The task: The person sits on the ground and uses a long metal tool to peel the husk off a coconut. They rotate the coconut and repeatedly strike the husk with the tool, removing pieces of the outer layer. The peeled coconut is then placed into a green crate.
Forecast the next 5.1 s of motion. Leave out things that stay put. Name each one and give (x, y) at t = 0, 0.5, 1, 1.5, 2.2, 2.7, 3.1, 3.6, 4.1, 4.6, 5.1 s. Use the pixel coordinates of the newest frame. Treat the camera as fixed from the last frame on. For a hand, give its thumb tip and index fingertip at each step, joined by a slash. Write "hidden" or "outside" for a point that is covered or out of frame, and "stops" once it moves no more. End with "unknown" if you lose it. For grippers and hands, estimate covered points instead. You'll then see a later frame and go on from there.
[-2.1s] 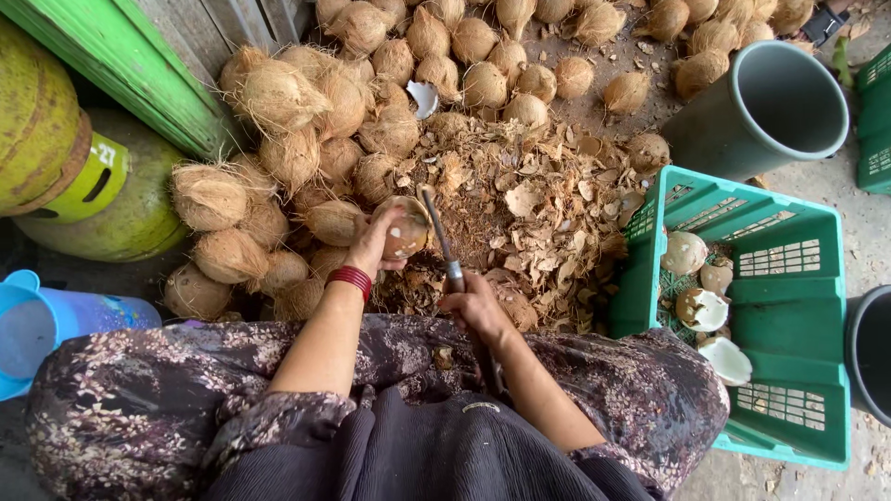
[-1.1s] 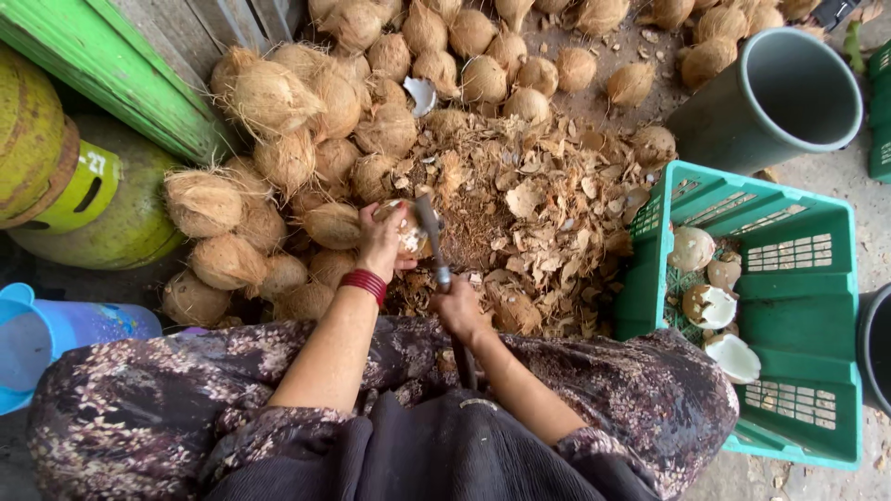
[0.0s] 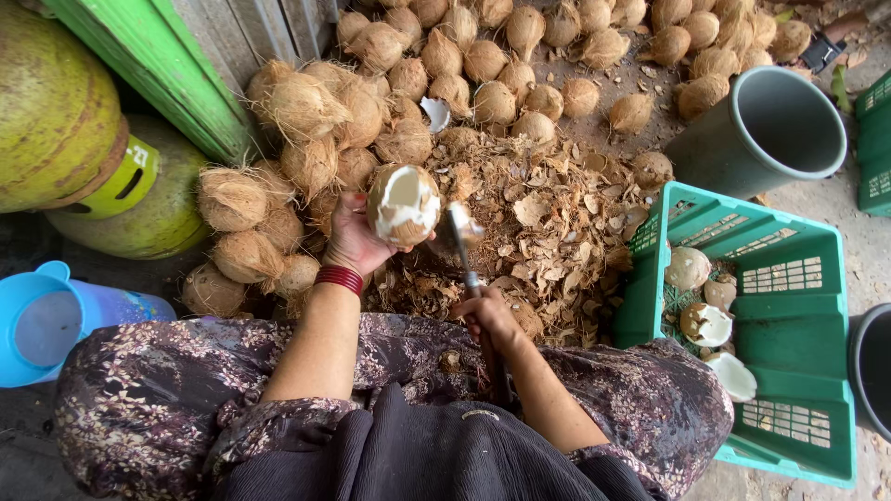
metal hatchet with wooden handle: (471, 281) (478, 277) (486, 272) (474, 280) (484, 259) (480, 249) (474, 241) (480, 248) (480, 244) (465, 261) (493, 263)
peeled coconut with exposed white flesh: (404, 205) (542, 296) (655, 420) (676, 247) (696, 299) stops
small round brown coconut: (316, 298) (316, 298) (316, 298) (316, 298) (316, 298) (316, 298) (316, 298) (316, 298) (316, 298) (330, 310) (415, 216)
broken white coconut piece: (464, 223) (464, 223) (464, 223) (464, 223) (499, 195) (484, 198) (504, 181) stops
left hand: (362, 191)/(406, 178) (451, 262)/(524, 194) (536, 369)/(639, 264) (674, 283)/(654, 242) (363, 248)/(332, 214) (360, 254)/(356, 201) (375, 256)/(365, 200) (268, 244)/(238, 233) (376, 259)/(342, 228) (360, 305)/(323, 271) (427, 211)/(395, 184)
right hand: (458, 311)/(462, 307) (461, 307)/(460, 291) (468, 303)/(470, 304) (458, 319)/(463, 315) (463, 279)/(468, 281) (465, 275)/(469, 272) (466, 264)/(473, 265) (468, 268)/(473, 273) (468, 267)/(470, 271) (453, 282)/(457, 280) (480, 289)/(478, 284)

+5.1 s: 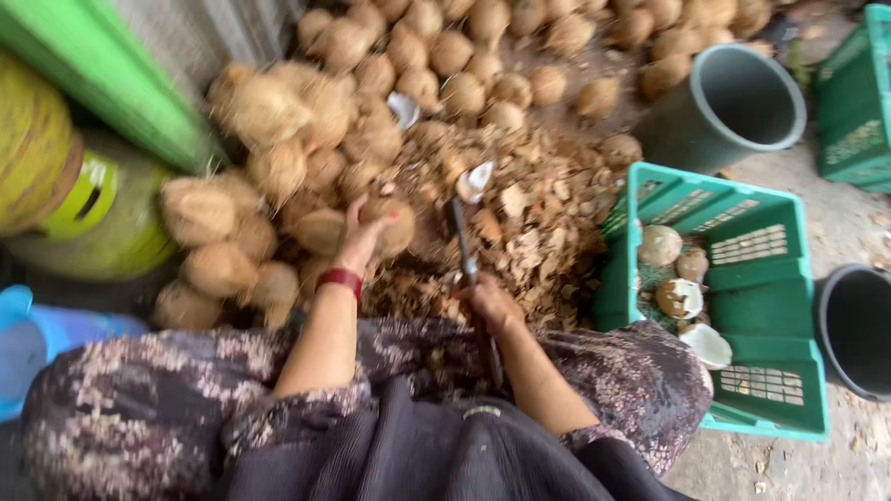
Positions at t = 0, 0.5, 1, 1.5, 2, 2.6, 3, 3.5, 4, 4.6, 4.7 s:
small round brown coconut: (386, 225) (397, 229) (397, 230) (392, 218) (398, 229) (404, 227) (412, 232) (401, 225) stops
left hand: (398, 220)/(363, 193) (418, 237)/(373, 203) (428, 230)/(384, 197) (423, 230)/(377, 193) (426, 224)/(381, 202) (432, 247)/(388, 184) (421, 265)/(399, 203) (423, 250)/(376, 200) (411, 247)/(371, 202) (416, 261)/(392, 199) (416, 262)/(391, 200)
right hand: (458, 294)/(455, 289) (446, 310)/(448, 300) (498, 305)/(508, 276) (617, 307)/(619, 308) (747, 439)/(754, 430) (664, 297)/(690, 275) (464, 286)/(476, 277) (459, 292)/(457, 288) (451, 303)/(454, 297) (444, 295)/(447, 292) (451, 287)/(454, 288)

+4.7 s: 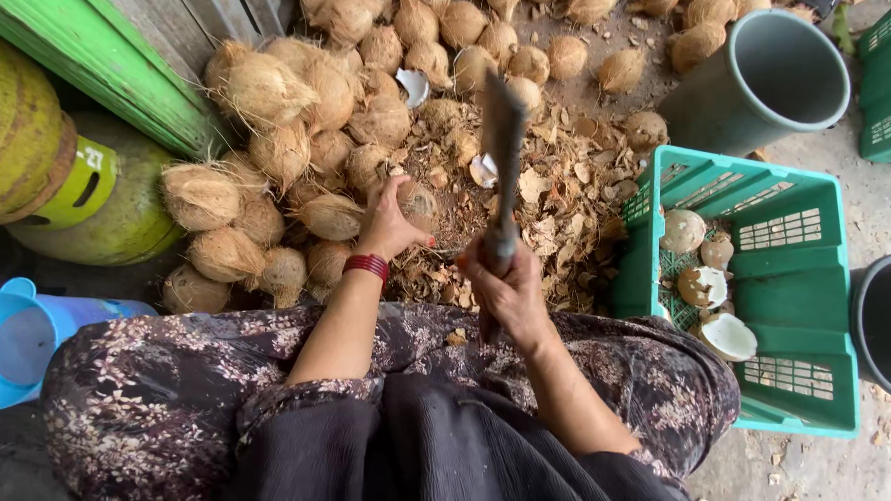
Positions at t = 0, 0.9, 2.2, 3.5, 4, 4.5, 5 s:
metal hatchet with wooden handle: (500, 242) (482, 248) (452, 272) (462, 263) (482, 251) (487, 248) (465, 256)
left hand: (429, 245)/(403, 181) (418, 243)/(406, 181) (422, 251)/(405, 189) (427, 250)/(424, 184) (434, 248)/(424, 192) (425, 252)/(421, 192) (441, 233)/(404, 184)
right hand: (468, 270)/(471, 271) (458, 282)/(469, 283) (438, 302)/(440, 299) (448, 286)/(454, 285) (456, 280)/(468, 283) (460, 278)/(470, 280) (454, 293)/(459, 285)

